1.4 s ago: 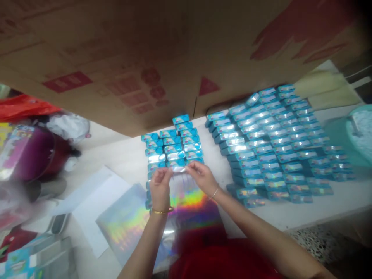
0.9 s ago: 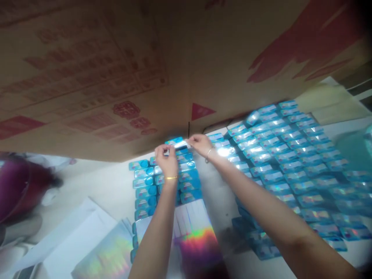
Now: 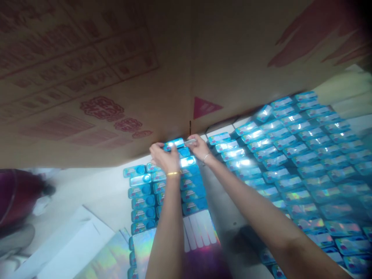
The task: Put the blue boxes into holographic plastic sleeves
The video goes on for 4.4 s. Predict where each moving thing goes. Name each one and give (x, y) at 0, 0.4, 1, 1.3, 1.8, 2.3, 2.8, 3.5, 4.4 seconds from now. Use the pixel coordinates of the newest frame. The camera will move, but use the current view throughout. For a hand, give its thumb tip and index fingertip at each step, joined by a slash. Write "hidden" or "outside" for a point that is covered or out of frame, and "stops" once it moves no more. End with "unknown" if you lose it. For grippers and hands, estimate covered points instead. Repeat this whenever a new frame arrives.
holographic sticker sheet: (186, 252) (186, 252) (186, 258) (191, 262) (193, 261) (189, 261) stops
holographic sticker strip: hidden hidden hidden (158, 228) outside (165, 224) (184, 152) (182, 152) (181, 153)
left hand: (173, 145)/(166, 145) (172, 145)/(165, 145) (156, 242)/(155, 230) (155, 239)/(160, 231) outside (152, 229)/(148, 231) (174, 155)/(174, 158) (175, 154)/(170, 153) (155, 200)/(156, 193)
right hand: (187, 143)/(186, 139) (190, 152)/(185, 150) (168, 238)/(165, 223) (165, 232)/(167, 231) (164, 231)/(162, 221) (174, 229)/(178, 236) (193, 151)/(196, 156) (189, 150)/(194, 155) (189, 192)/(184, 185)

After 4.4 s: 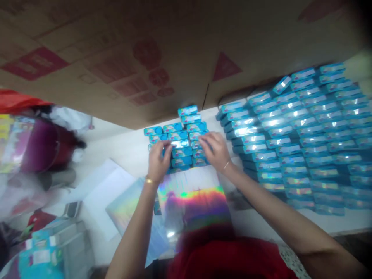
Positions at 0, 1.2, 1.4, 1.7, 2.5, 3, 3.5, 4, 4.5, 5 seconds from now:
holographic sticker strip: hidden (164, 187) (178, 176) (198, 136) (198, 126) stops
holographic sticker strip: hidden hidden hidden hidden hidden hidden (161, 180) (162, 193) (155, 191) (199, 138)
left hand: (172, 147)/(172, 144) (153, 194)/(148, 196) (169, 177)/(165, 179) (188, 136)/(188, 139) (191, 127)/(189, 121) (182, 142)/(186, 134) (157, 183)/(158, 183) (162, 204)/(165, 200) (146, 193)/(143, 195) (189, 140)/(188, 144)
right hand: (200, 143)/(195, 140) (175, 193)/(170, 182) (185, 175)/(187, 182) (208, 132)/(210, 139) (209, 124)/(206, 122) (215, 133)/(210, 126) (164, 181)/(165, 181) (165, 177)/(166, 179) (164, 189)/(165, 192) (207, 137)/(210, 142)

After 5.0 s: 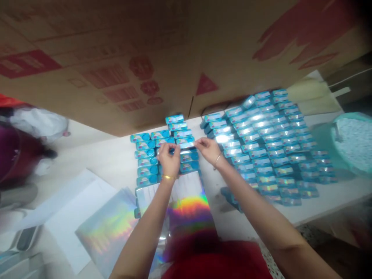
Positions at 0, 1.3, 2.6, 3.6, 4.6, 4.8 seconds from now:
holographic sticker sheet: (177, 213) (177, 213) (182, 219) (178, 218) stops
holographic sticker strip: hidden hidden (146, 195) (172, 182) (192, 149) (191, 149)
left hand: (178, 146)/(177, 150) (163, 162)/(166, 156) (142, 198)/(146, 193) (165, 182)/(160, 185) (183, 155)/(187, 146) (182, 160)/(186, 150)
right hand: (193, 143)/(196, 147) (198, 151)/(194, 145) (151, 191)/(152, 191) (183, 180)/(184, 185) (202, 153)/(196, 145) (202, 159)/(196, 154)

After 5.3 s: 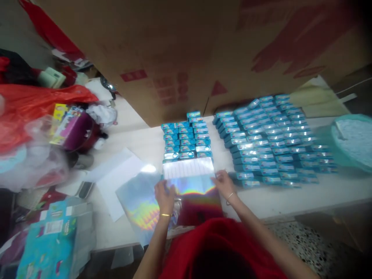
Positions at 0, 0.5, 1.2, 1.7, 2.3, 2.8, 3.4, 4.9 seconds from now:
holographic sticker sheet: (191, 190) (199, 202) outside (181, 230) (185, 195) (179, 185) (182, 179) (184, 171)
holographic sticker strip: hidden hidden hidden hidden hidden (183, 155) (187, 158) (204, 141)
right hand: (212, 177)/(216, 176) (231, 199)/(225, 186) outside (206, 207)/(211, 210) (194, 162)/(195, 165) (187, 152)/(187, 157) (198, 145)/(192, 149) (214, 141)/(212, 139)

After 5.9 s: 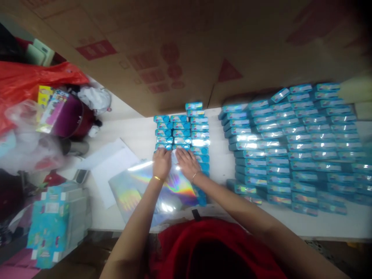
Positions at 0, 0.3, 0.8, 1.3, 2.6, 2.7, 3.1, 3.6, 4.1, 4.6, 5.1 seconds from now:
holographic sticker strip: hidden hidden (173, 156) (174, 166) (210, 151) (211, 150) (209, 149) (206, 149) (204, 149) (201, 150) (201, 150)
left hand: (171, 154)/(173, 153) (171, 157)/(172, 156) (171, 157)/(173, 155) (169, 169)/(164, 171) (204, 148)/(199, 150) (206, 148)/(200, 150) (204, 148)/(200, 150) (199, 149)/(200, 151) (196, 155)/(201, 149) (164, 155)/(166, 150) (166, 160)/(169, 157)
right hand: (178, 163)/(174, 152) (177, 163)/(174, 152) (178, 163)/(174, 153) (189, 162)/(182, 157) (220, 147)/(218, 153) (226, 145)/(219, 150) (217, 148)/(216, 153) (214, 149)/(213, 152) (215, 157)/(209, 149) (178, 166)/(173, 157) (175, 167)/(171, 158)

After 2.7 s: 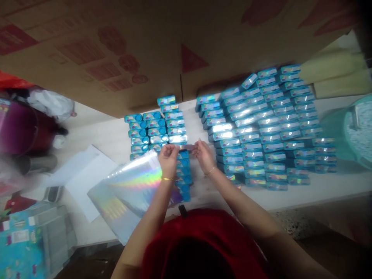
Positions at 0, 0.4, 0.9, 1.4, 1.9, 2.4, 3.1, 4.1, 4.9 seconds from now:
holographic sticker strip: hidden hidden hidden hidden hidden (144, 161) (166, 177) (181, 155) (180, 156)
left hand: (179, 146)/(175, 149) (178, 146)/(175, 149) (176, 147)/(177, 149) (174, 154)/(179, 146) (139, 159)/(141, 153) (143, 163)/(146, 160) (158, 179)/(155, 181) (176, 157)/(174, 151) (137, 163)/(140, 160)
right hand: (199, 140)/(195, 145) (191, 144)/(192, 149) (191, 145)/(191, 148) (193, 153)/(187, 145) (156, 168)/(149, 159) (154, 169)/(149, 160) (174, 176)/(174, 180) (194, 155)/(191, 151) (151, 172)/(144, 164)

